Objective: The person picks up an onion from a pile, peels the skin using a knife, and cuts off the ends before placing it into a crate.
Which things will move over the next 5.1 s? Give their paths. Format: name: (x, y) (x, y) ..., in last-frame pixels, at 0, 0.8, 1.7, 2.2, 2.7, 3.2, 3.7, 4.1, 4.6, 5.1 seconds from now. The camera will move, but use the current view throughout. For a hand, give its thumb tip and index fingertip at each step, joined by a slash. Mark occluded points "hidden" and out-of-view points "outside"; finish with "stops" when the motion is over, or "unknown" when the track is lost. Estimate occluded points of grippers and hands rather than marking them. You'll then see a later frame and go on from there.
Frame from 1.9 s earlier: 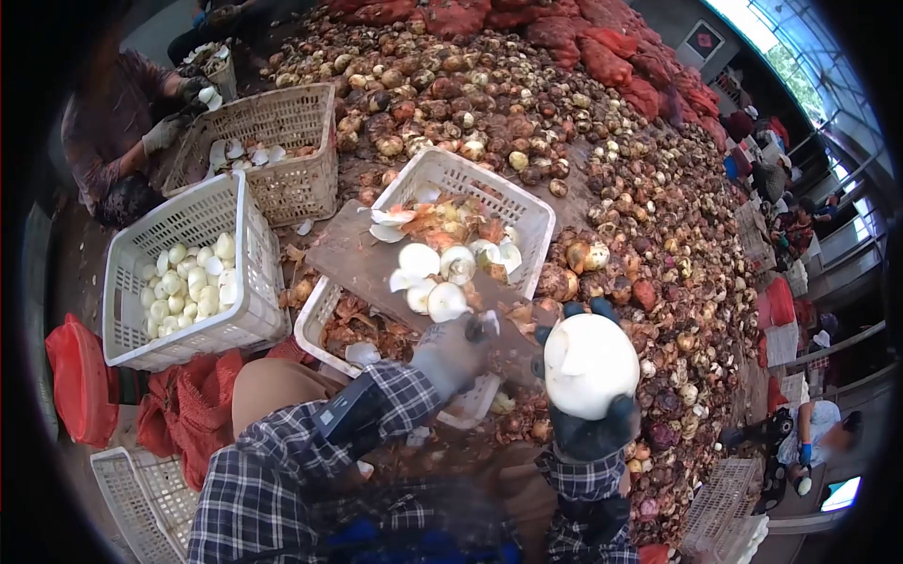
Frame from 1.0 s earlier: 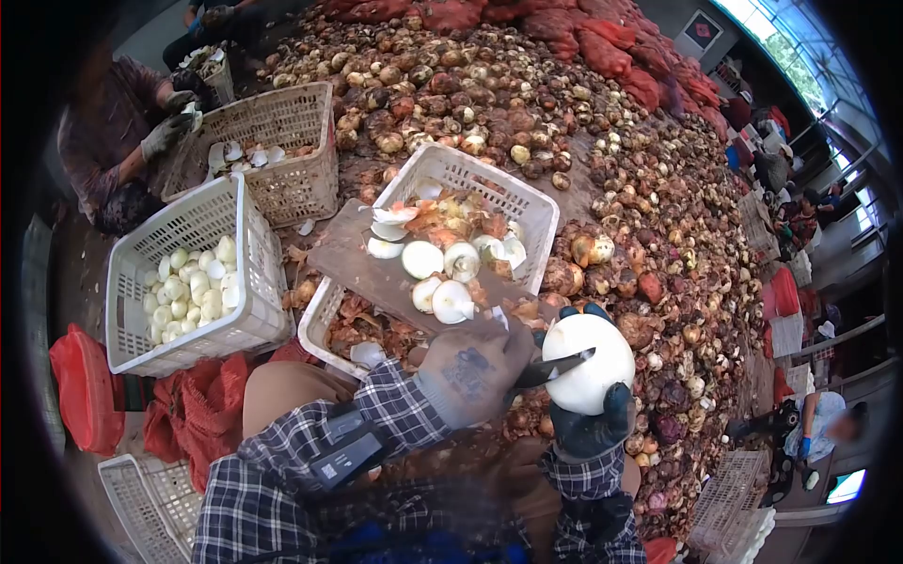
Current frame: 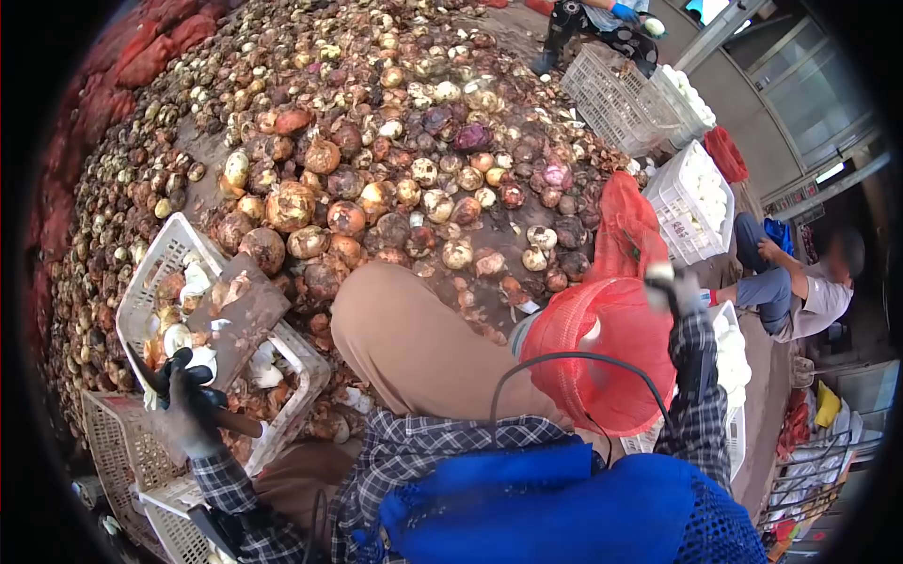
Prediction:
knife with wooden handle: (167, 395) (176, 373) (182, 348) (188, 352) (221, 386) (205, 362) (199, 348) (226, 368) (238, 383) (223, 368)
large reddish-brown onion: (262, 250) (262, 250) (255, 256) (271, 252) (295, 216) (224, 317) (238, 319) stops
left hand: (176, 364)/(183, 350) (181, 357)/(194, 345) (187, 345)/(181, 345) (198, 348)/(198, 338) (224, 376)/(231, 367) (221, 350)/(208, 348) (194, 355)/(186, 354) (235, 372)/(212, 367) (269, 404)/(239, 397) (246, 373)/(238, 380)
right hand: (645, 278)/(650, 270) (293, 185)/(304, 176) (254, 258)/(242, 241) (270, 267)/(263, 233) (310, 198)/(294, 196) (204, 323)/(216, 271) (212, 314)/(210, 290) (208, 311)/(208, 290) (214, 318)/(209, 292) (209, 296)/(208, 287)

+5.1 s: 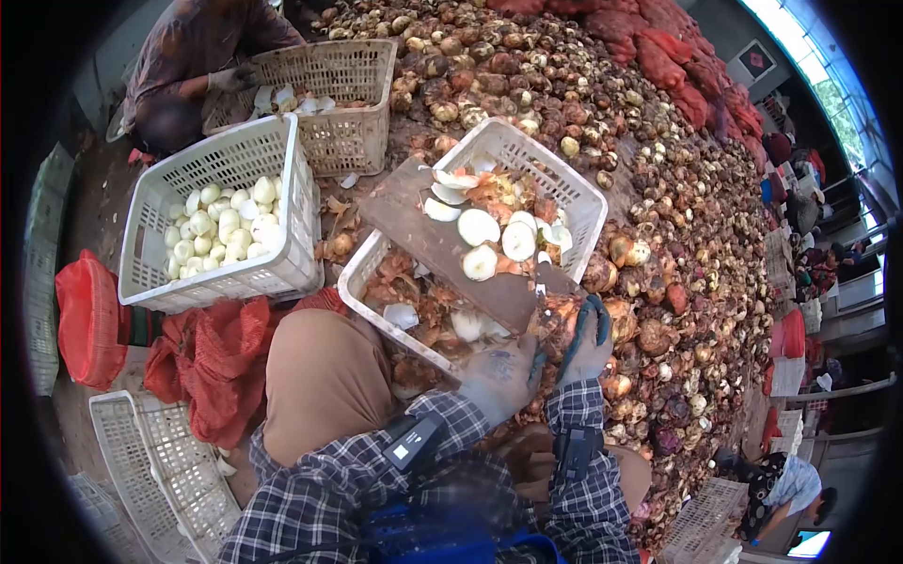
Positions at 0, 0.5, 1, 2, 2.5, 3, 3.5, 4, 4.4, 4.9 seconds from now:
knife with wooden handle: (533, 333) (531, 324) (536, 327) (533, 304) (534, 297) (501, 259) (517, 263) (537, 288) (514, 291) (529, 342)
large reddish-brown onion: (564, 324) (560, 320) (564, 322) (560, 306) (563, 296) (567, 305) (565, 320) (565, 307) (560, 331) (555, 328)
left hand: (539, 368)/(521, 349) (538, 362)/(519, 346) (529, 370)/(520, 353) (527, 358)/(517, 337) (535, 353)/(524, 330) (512, 274)/(495, 269) (514, 282)/(505, 273) (539, 306)/(530, 296) (520, 310)/(506, 290) (522, 363)/(509, 344)
right hand: (592, 307)/(591, 296) (575, 314)/(591, 299) (581, 314)/(588, 303) (578, 269)/(576, 278) (586, 253)/(594, 267) (587, 274)/(589, 268) (566, 304)/(578, 280) (593, 283)/(591, 284) (575, 317)/(592, 296) (586, 312)/(586, 299)

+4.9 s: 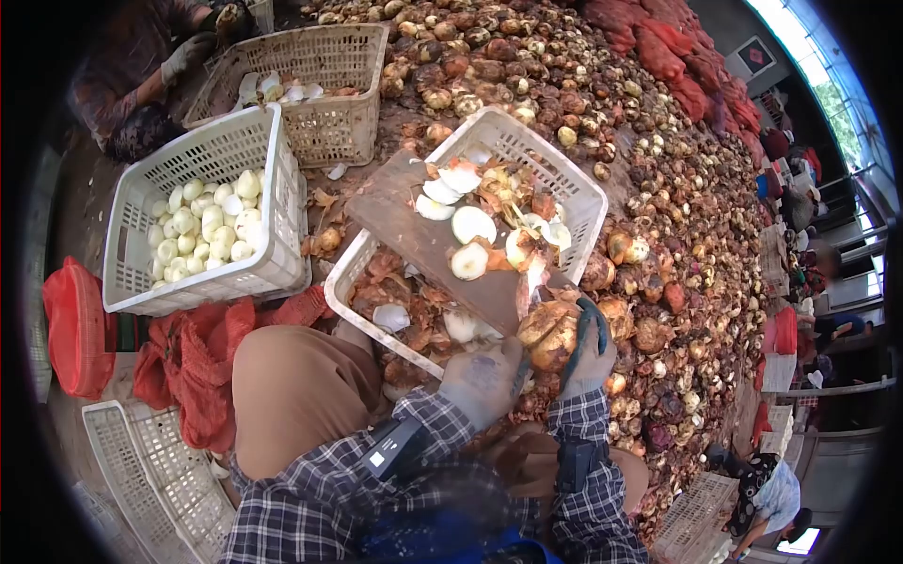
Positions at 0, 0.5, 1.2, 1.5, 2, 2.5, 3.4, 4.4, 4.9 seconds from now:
knife with wooden handle: (528, 352) (530, 348) (527, 346) (526, 344) (525, 314) (525, 298) (543, 274) (581, 259) (585, 363)
large reddish-brown onion: (553, 334) (548, 333) (546, 330) (548, 330) (556, 315) (561, 300) (560, 333) (621, 333) (647, 347)
left hand: (520, 375)/(506, 354) (521, 372)/(503, 357) (507, 372)/(500, 360) (528, 374)/(500, 355) (514, 348)/(511, 335) (522, 342)/(519, 317) (543, 297)/(526, 282) (591, 273)/(593, 268) (562, 387)/(589, 345)
right hand: (586, 319)/(586, 305) (582, 317)/(585, 299) (575, 315)/(577, 302) (580, 308)/(579, 297) (587, 274)/(580, 275) (581, 264)/(585, 259) (585, 318)/(593, 302) (637, 373)/(637, 312) (632, 388)/(675, 316)

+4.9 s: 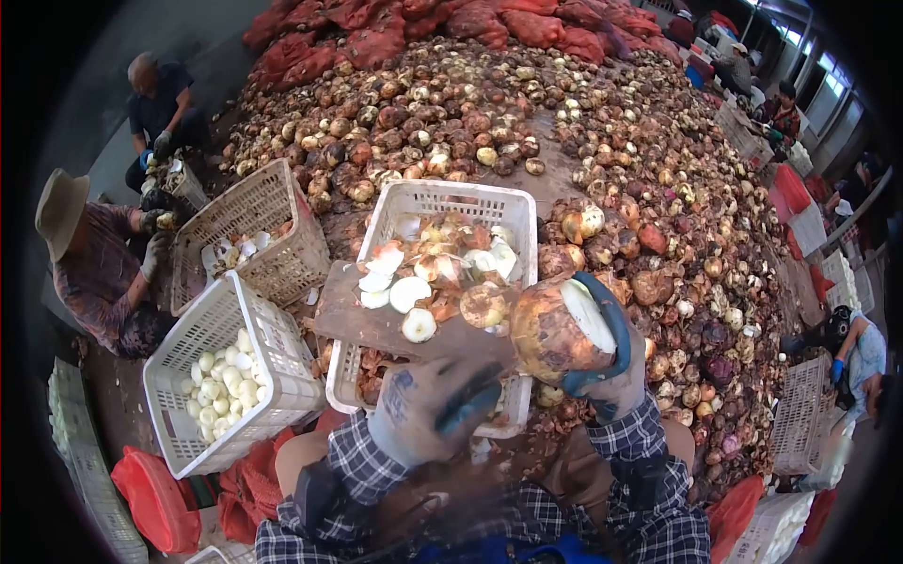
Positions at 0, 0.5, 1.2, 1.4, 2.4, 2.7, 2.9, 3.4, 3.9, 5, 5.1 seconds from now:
knife with wooden handle: (494, 378) (504, 380) (504, 381) (506, 379) (497, 359) (489, 357) (492, 363) (487, 354) (476, 353) (492, 337) (511, 344)
large reddish-brown onion: (562, 331) (558, 330) (566, 327) (576, 320) (548, 333) (552, 331) (558, 326) (548, 331) (523, 334) (544, 333) (545, 334)
left hand: (481, 406)/(491, 361) (478, 416)/(491, 371) (493, 419)/(496, 372) (485, 416)/(493, 375) (469, 386)/(470, 336) (474, 381)/(473, 335) (479, 390)/(479, 347) (465, 382)/(462, 332) (472, 381)/(459, 355) (503, 352)/(491, 350) (516, 363)/(502, 355)
right hand: (554, 379)/(589, 282) (535, 389)/(593, 278) (563, 359)/(594, 280) (611, 342)/(600, 285) (588, 331)/(558, 303) (581, 341)/(566, 308) (590, 341)/(573, 304) (571, 347)/(565, 308) (511, 362)/(538, 315) (577, 343)/(573, 313) (573, 339)/(573, 315)

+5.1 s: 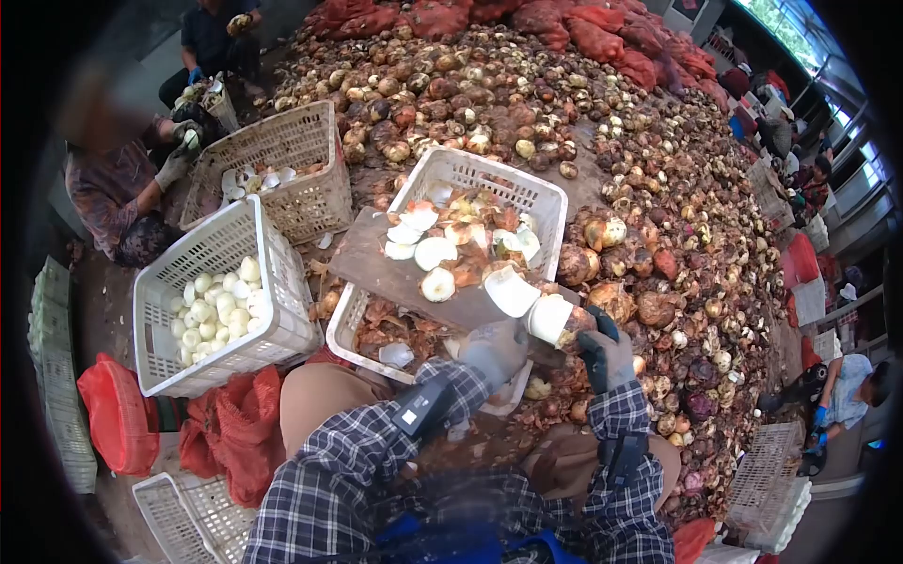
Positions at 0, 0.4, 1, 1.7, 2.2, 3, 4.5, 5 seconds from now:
knife with wooden handle: (523, 323) (519, 324) (513, 309) (502, 287) (498, 296) (528, 309) (496, 265) (526, 347)
large reddish-brown onion: (557, 321) (571, 332) (547, 325) (560, 336) (554, 326) (570, 332) (582, 333) (572, 357)
left hand: (526, 342)/(512, 333) (532, 343)/(524, 340) (518, 330)/(506, 320) (517, 307)/(507, 301) (502, 308)/(487, 294) (536, 328)/(527, 317) (508, 284)/(493, 261) (485, 353)/(517, 316)
right hand: (584, 331)/(586, 310) (586, 329)/(595, 313) (541, 328)/(567, 299) (566, 334)/(582, 297) (550, 319)/(577, 296) (581, 326)/(590, 304) (635, 331)/(581, 299) (602, 365)/(574, 307)

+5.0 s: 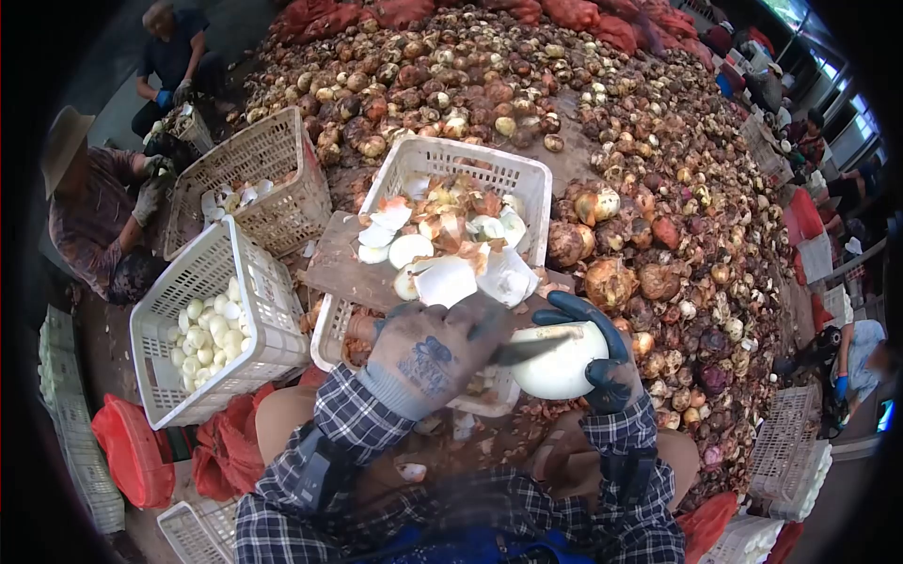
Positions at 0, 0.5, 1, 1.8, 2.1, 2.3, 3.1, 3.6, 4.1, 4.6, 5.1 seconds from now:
knife with wooden handle: (508, 352) (505, 350) (515, 368) (512, 372) (479, 333) (487, 315) (494, 309) (459, 293) (466, 278) (475, 257) (506, 279)
large reddish-brown onion: (560, 360) (562, 355) (556, 357) (556, 351) (577, 346) (678, 335) outside hidden hidden hidden hidden
large golden-orange onion: (610, 282) (610, 282) (610, 282) (610, 282) (610, 282) (610, 282) (610, 282) (610, 282) (602, 286) (600, 289) (593, 292)
left hand: (462, 362)/(494, 318) (465, 371)/(489, 317) (473, 382)/(498, 328) (472, 386)/(489, 336) (463, 352)/(462, 327) (475, 333)/(476, 317) (495, 327)/(496, 313) (457, 308)/(450, 301) (468, 299)/(467, 288) (473, 270)/(471, 257) (510, 298)/(505, 284)
right hand: (593, 371)/(561, 299) (599, 366)/(565, 298) (575, 381)/(567, 293) (586, 373)/(570, 287) (641, 348)/(573, 282) (738, 340)/(665, 274) outside (703, 322)/(703, 308) (625, 274)/(622, 284) (611, 280)/(624, 285) (607, 280)/(613, 286)

